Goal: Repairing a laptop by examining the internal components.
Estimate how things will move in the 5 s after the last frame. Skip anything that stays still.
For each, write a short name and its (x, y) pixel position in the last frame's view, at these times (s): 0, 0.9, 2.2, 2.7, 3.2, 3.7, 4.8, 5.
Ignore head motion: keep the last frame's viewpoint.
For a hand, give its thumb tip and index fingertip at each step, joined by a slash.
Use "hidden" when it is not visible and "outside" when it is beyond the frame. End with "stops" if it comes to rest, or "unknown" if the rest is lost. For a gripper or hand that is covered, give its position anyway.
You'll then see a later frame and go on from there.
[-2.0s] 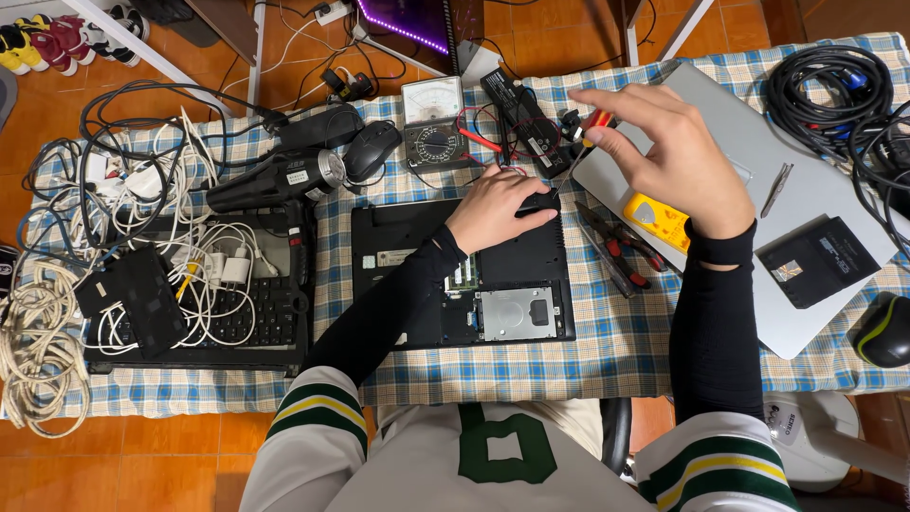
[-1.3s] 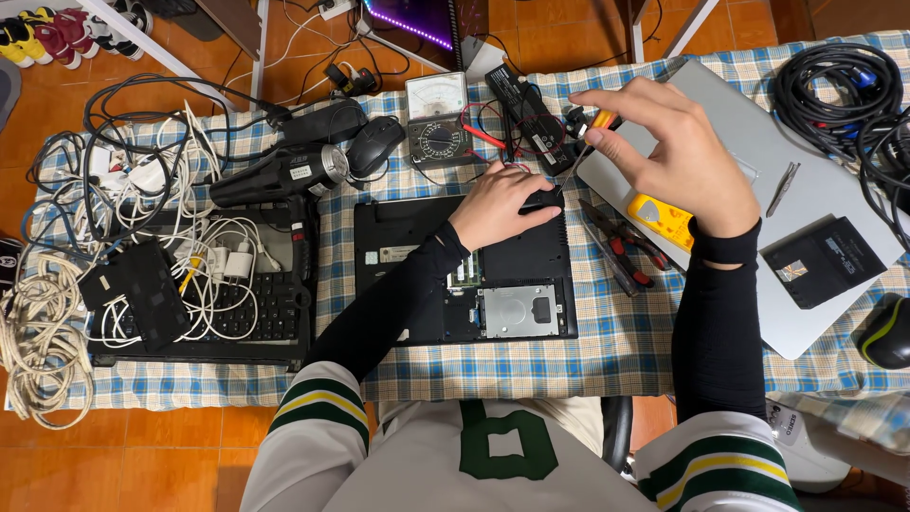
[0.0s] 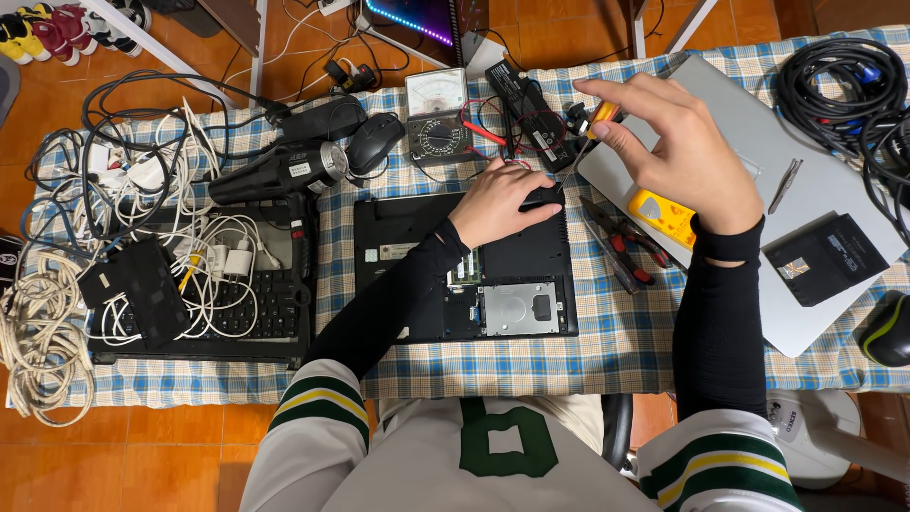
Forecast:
right hand: (593, 133)/(581, 86) (594, 133)/(582, 85) (593, 131)/(586, 88) (590, 131)/(586, 90) (592, 130)/(585, 87) (595, 128)/(593, 97) (581, 140)/(580, 108) (599, 137)/(584, 95)

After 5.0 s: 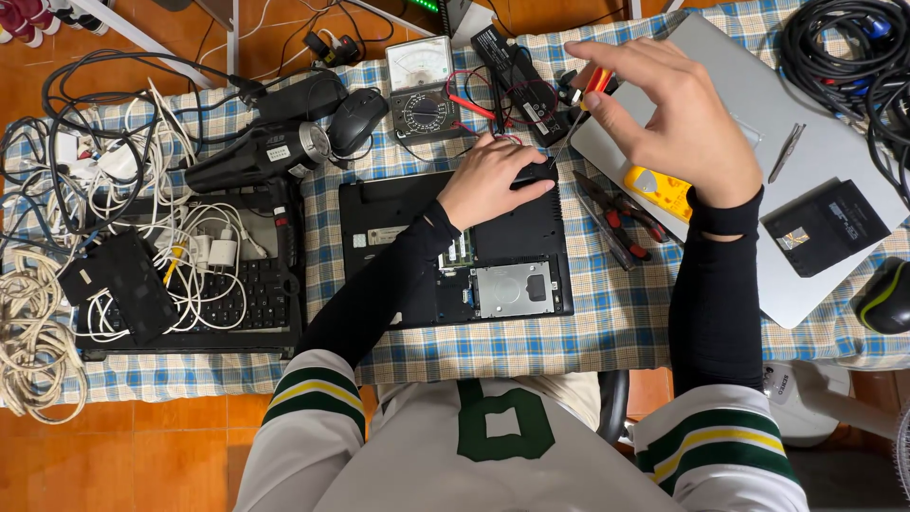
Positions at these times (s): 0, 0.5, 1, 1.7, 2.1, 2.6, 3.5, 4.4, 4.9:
red and yellow screwdriver: (590, 94) (593, 95) (592, 92) (590, 94) (588, 94) (587, 95) (561, 97) (848, 121) (810, 120)
left hand: (550, 187)/(538, 162) (551, 187)/(539, 164) (551, 186)/(539, 162) (551, 187)/(539, 163) (551, 187)/(539, 164) (550, 188)/(538, 165) (553, 188)/(543, 162) (581, 203)/(573, 145) (579, 204)/(573, 148)
right hand: (597, 103)/(580, 55) (593, 102)/(577, 66) (594, 100)/(577, 59) (581, 104)/(573, 64) (579, 106)/(571, 64) (580, 107)/(571, 63) (563, 105)/(546, 51) (882, 114)/(885, 126) (837, 162)/(803, 134)

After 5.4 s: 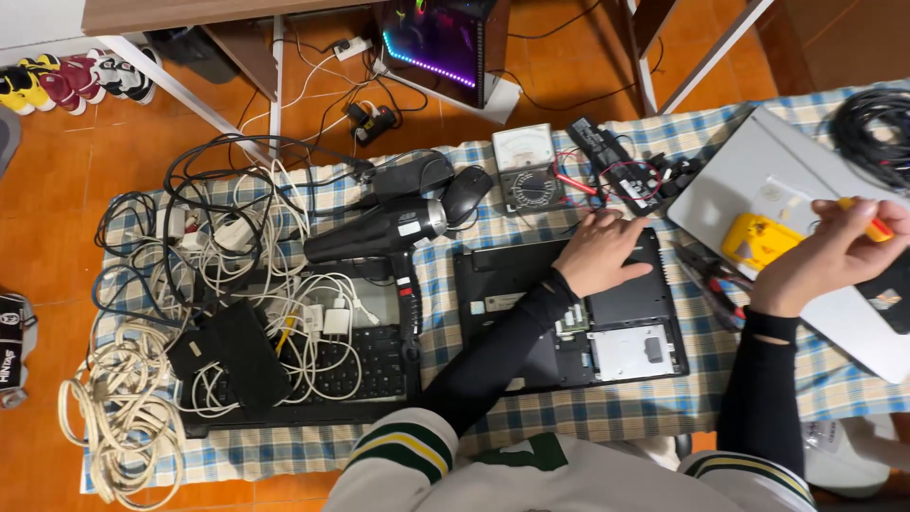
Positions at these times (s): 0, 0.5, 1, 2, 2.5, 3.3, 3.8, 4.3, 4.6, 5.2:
red and yellow screwdriver: (847, 206) (835, 208) (834, 214) (799, 214) (798, 215) (881, 224) outside (811, 231) (894, 245) (902, 242)
left hand: (647, 267)/(643, 216) (649, 264)/(642, 213) (645, 269)/(636, 220) (642, 269)/(634, 223) (640, 269)/(631, 223) (596, 288)/(575, 236) (479, 300)/(455, 268) (506, 305)/(476, 273) (491, 309)/(462, 276) (478, 320)/(460, 291)
right hand: (869, 211)/(868, 212) (864, 209)/(869, 206) (855, 216)/(860, 205) (815, 217)/(821, 205) (818, 219)/(822, 207) (907, 231)/outside outside outside outside outside

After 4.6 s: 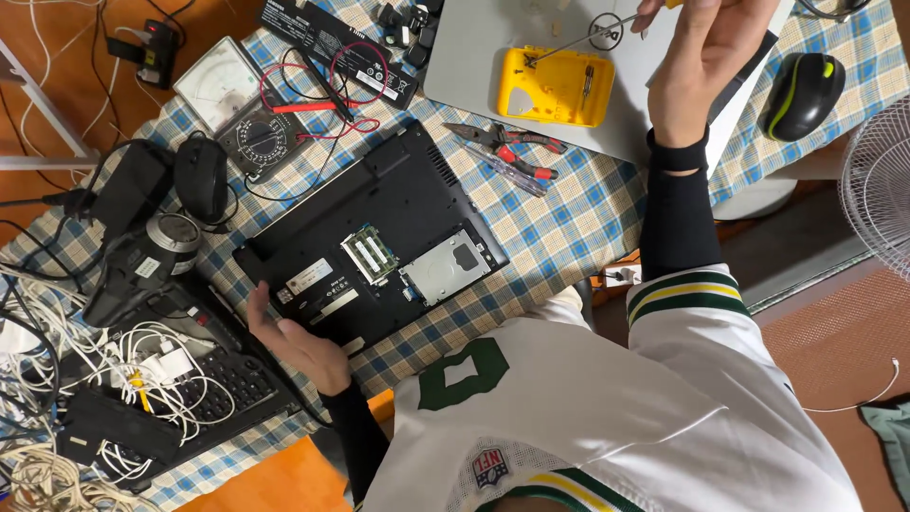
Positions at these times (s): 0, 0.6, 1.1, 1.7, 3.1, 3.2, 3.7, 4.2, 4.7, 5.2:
red and yellow screwdriver: (633, 17) (643, 5) (636, 16) (646, 19) (661, 14) (661, 16) (655, 25) (659, 19) (664, 15) (655, 6)
left hand: (281, 321)/(253, 292) (289, 326)/(266, 302) (298, 333)/(271, 314) (296, 329)/(271, 311) (295, 315)/(268, 295) (296, 315)/(269, 296) (296, 318)/(270, 300) (297, 316)/(271, 298) (298, 316)/(270, 300) (293, 321)/(265, 304)
right hand: outside (669, 4)/outside (663, 15)/outside (677, 5)/outside outside (687, 1)/outside (679, 9)/outside (685, 3)/outside (692, 1)/outside outside

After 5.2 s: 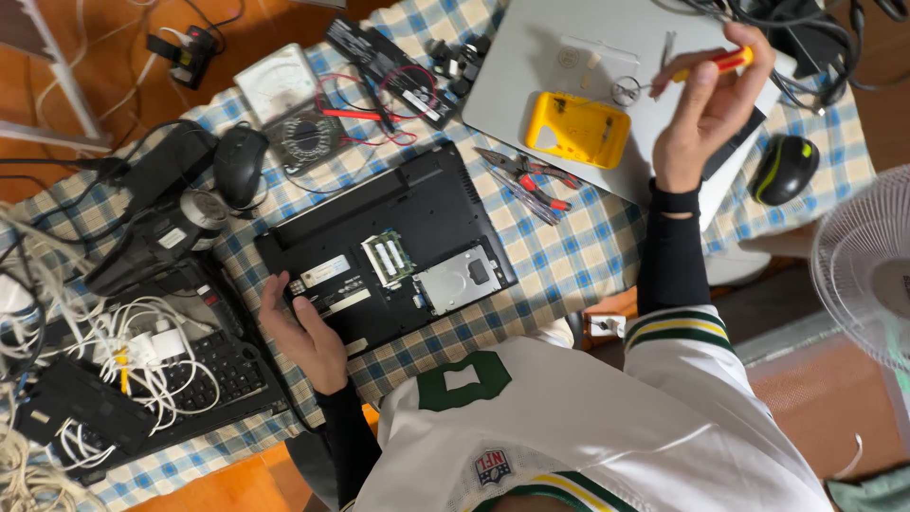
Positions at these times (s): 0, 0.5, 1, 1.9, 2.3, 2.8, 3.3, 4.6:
left hand: (298, 299)/(273, 278) (307, 307)/(287, 288) (310, 307)/(285, 288) (308, 302)/(279, 287) (308, 303)/(277, 289) (323, 302)/(288, 290) (318, 305)/(289, 290) (429, 276)/(416, 261)

